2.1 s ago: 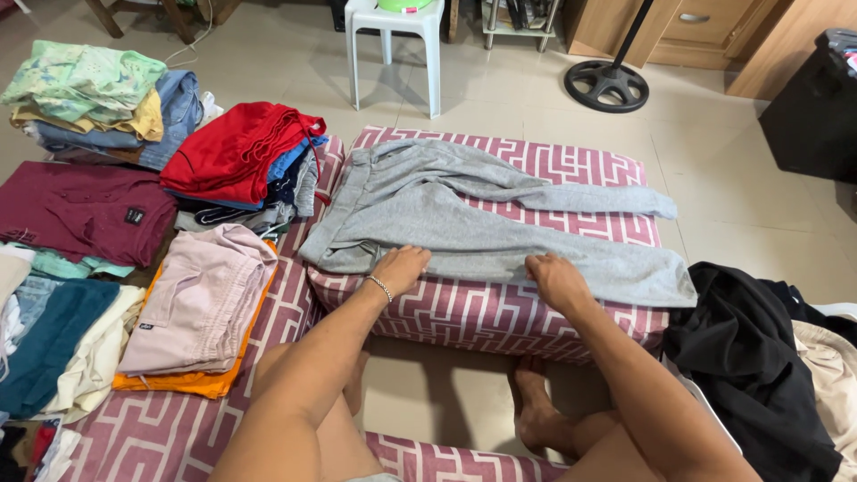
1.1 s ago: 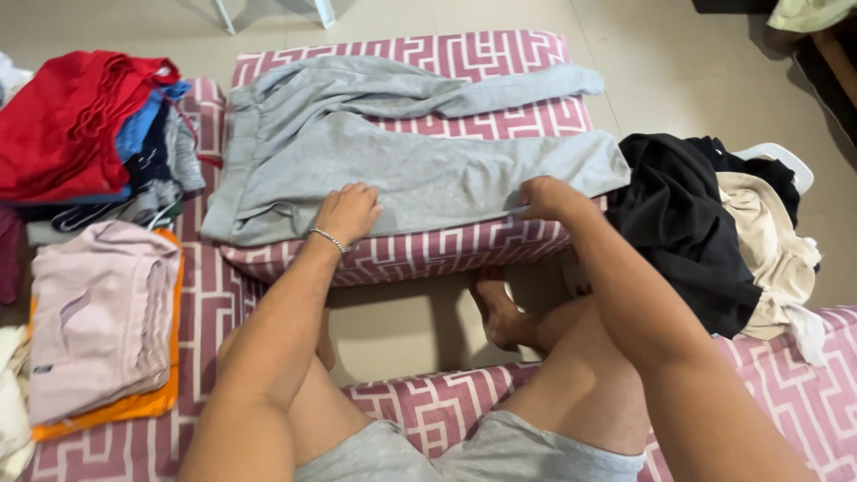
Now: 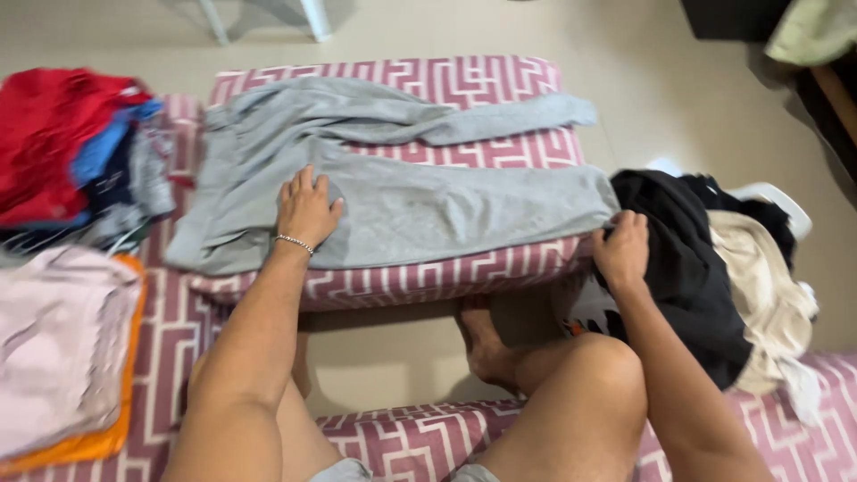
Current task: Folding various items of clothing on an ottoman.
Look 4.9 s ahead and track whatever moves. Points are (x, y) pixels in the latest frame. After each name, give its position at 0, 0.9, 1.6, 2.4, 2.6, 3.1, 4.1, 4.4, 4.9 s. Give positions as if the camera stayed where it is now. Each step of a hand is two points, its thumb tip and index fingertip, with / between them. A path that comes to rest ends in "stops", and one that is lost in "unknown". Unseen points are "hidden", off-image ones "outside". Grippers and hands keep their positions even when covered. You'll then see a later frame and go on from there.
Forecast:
gray sweatpants: (382, 185) (371, 171) (375, 182) (369, 183) (365, 181) (367, 179) (385, 175) (384, 173) (377, 171)
left hand: (341, 202)/(322, 176) (211, 243)/(197, 244) (321, 240)/(316, 225) (335, 268)/(337, 260) (323, 260)/(327, 257) (331, 260)/(334, 261) (339, 235)/(289, 204) (342, 241)/(288, 210) (359, 231)/(326, 196)
right hand: (599, 228)/(616, 218) (428, 161)/(443, 161) (431, 151)/(446, 160) (403, 159)/(415, 157) (382, 157)/(393, 156) (380, 143)/(382, 141) (333, 141)/(340, 134) (331, 135)/(335, 125) (417, 157)/(435, 149)

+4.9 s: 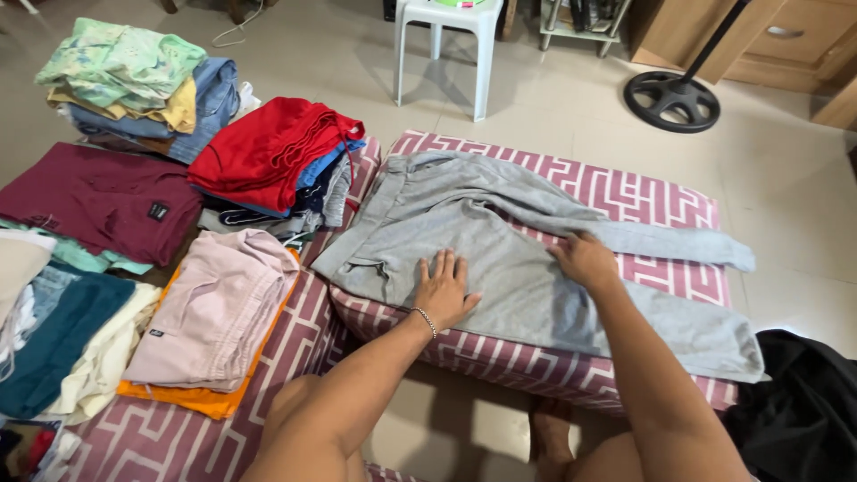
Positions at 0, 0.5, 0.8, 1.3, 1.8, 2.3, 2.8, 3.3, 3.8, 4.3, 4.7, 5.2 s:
gray sweatpants: (506, 248) (506, 242) (509, 244) (513, 248) (510, 246) (505, 247) (504, 246) (519, 252) (524, 253) stops
left hand: (478, 296)/(460, 256) (523, 281)/(502, 233) (523, 276)/(497, 227) (543, 335)/(561, 303) (537, 370)/(561, 307) (567, 339)/(559, 306) (567, 309)/(563, 269) (561, 354)/(571, 285) (542, 362)/(563, 315) (517, 342)/(524, 333) (510, 335)/(516, 329) (505, 338)/(514, 332)
right hand: (550, 247)/(567, 245) (572, 256)/(585, 249) (581, 261)/(592, 250) (632, 290)/(658, 280) (710, 321)/(742, 325) (755, 326)/(743, 345) (775, 342)/(776, 346) (781, 345)/(798, 351) (702, 390)/(710, 376) (717, 379)/(713, 373) (724, 381)/(721, 381) (720, 396)/(725, 386)

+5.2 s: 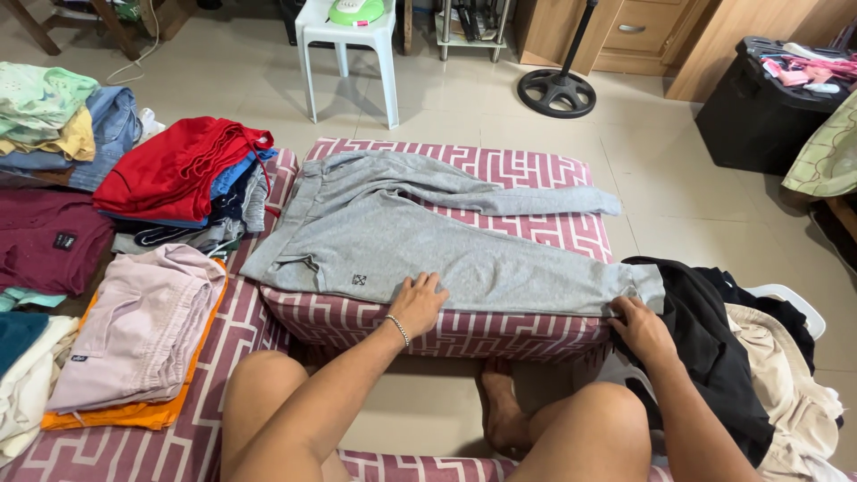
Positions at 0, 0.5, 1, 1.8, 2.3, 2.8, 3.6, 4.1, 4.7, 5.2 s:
left hand: (431, 306)/(439, 300) (450, 305)/(440, 293) (470, 285)/(463, 244) (542, 325)/(549, 301) (553, 318)/(558, 312) (554, 307)/(548, 305) (452, 263)/(427, 227) (417, 287)/(412, 270) (565, 264)/(562, 251) (559, 262)/(561, 256)
right hand: (611, 317)/(614, 309) (606, 303)/(616, 302) (544, 282)/(562, 252) (573, 254)/(579, 252) (574, 258)/(571, 253) (574, 265)/(568, 255) (568, 302)/(599, 271) (560, 331)/(574, 286) (579, 319)/(570, 286) (578, 315)/(574, 283)

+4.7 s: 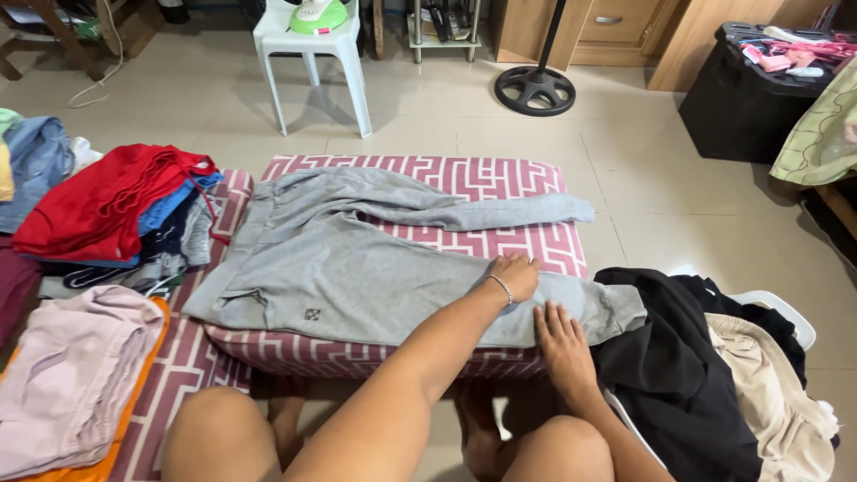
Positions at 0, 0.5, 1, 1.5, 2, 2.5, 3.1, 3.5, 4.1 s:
gray sweatpants: (395, 254) (396, 254) (392, 253) (393, 258) (389, 260) (400, 253) (400, 253) (400, 253) (389, 275)
left hand: (537, 279)/(534, 265) (533, 277)/(534, 270) (534, 272)/(536, 267) (533, 274)/(536, 268) (535, 277)/(529, 262) (516, 341)/(508, 281) (391, 351)/(385, 322) (358, 306)/(350, 295) (350, 228)/(328, 216)
right hand: (552, 340)/(540, 305) (549, 337)/(544, 303) (548, 341)/(542, 306) (554, 344)/(546, 308) (542, 358)/(536, 315) (538, 292)/(561, 263) (544, 307)/(564, 278) (504, 283)/(522, 262) (582, 213)/(588, 219)

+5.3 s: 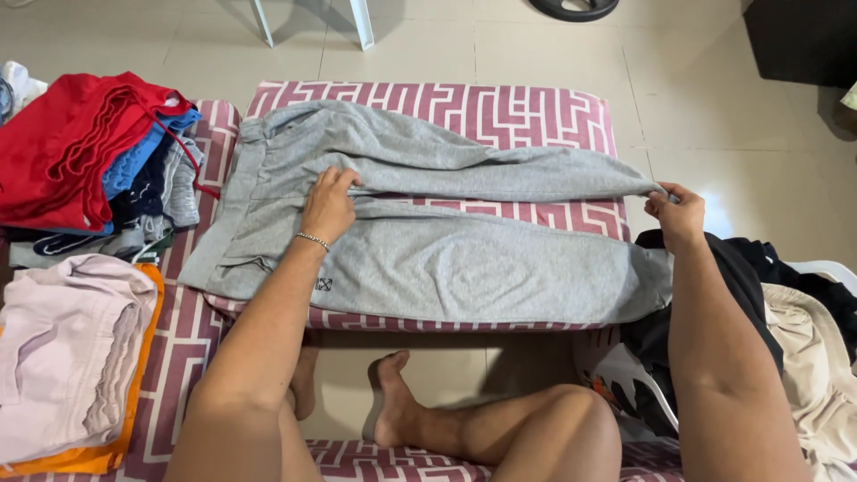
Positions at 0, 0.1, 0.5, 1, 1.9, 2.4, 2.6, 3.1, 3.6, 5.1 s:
left hand: (346, 198)/(356, 182) (345, 198)/(355, 185) (356, 203)/(368, 190) (371, 196)/(376, 193) (380, 197)/(380, 196) (381, 200)/(386, 191) (384, 200)/(386, 193) (366, 176)/(361, 172) (352, 169)/(344, 155) (354, 158)/(357, 158)
right hand: (652, 192)/(651, 187) (659, 189)/(657, 188) (680, 181)/(681, 171) (662, 186)/(659, 180) (632, 210)/(633, 205) (635, 211)/(636, 206) (638, 210)/(637, 206) (664, 198)/(663, 182) (654, 194)/(650, 170) (645, 211)/(641, 197)

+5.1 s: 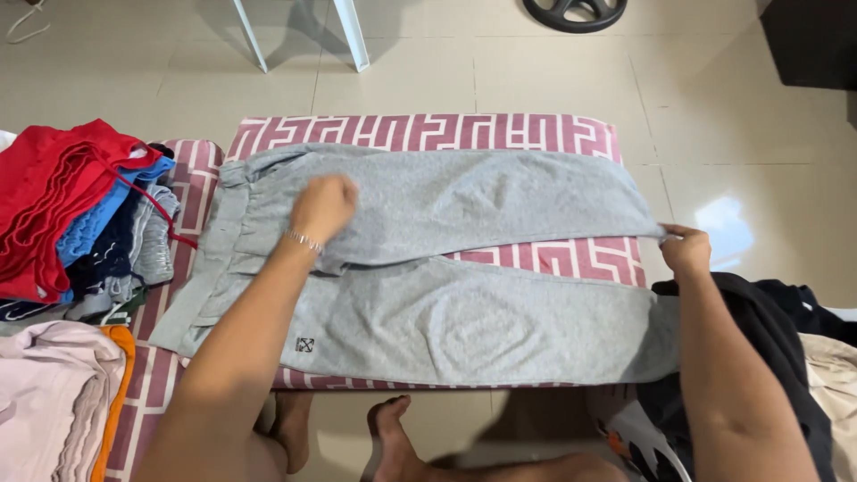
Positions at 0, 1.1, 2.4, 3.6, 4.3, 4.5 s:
left hand: (347, 199)/(350, 198) (321, 151)/(327, 144) (233, 308)/(226, 298) (221, 306)/(221, 305) (208, 310)/(191, 295) (191, 309)/(176, 290)
right hand: (666, 241)/(662, 226) (600, 152)/(601, 152) (497, 322)/(499, 308) (605, 368)/(635, 349) (633, 364)/(634, 332) (641, 348)/(636, 325)

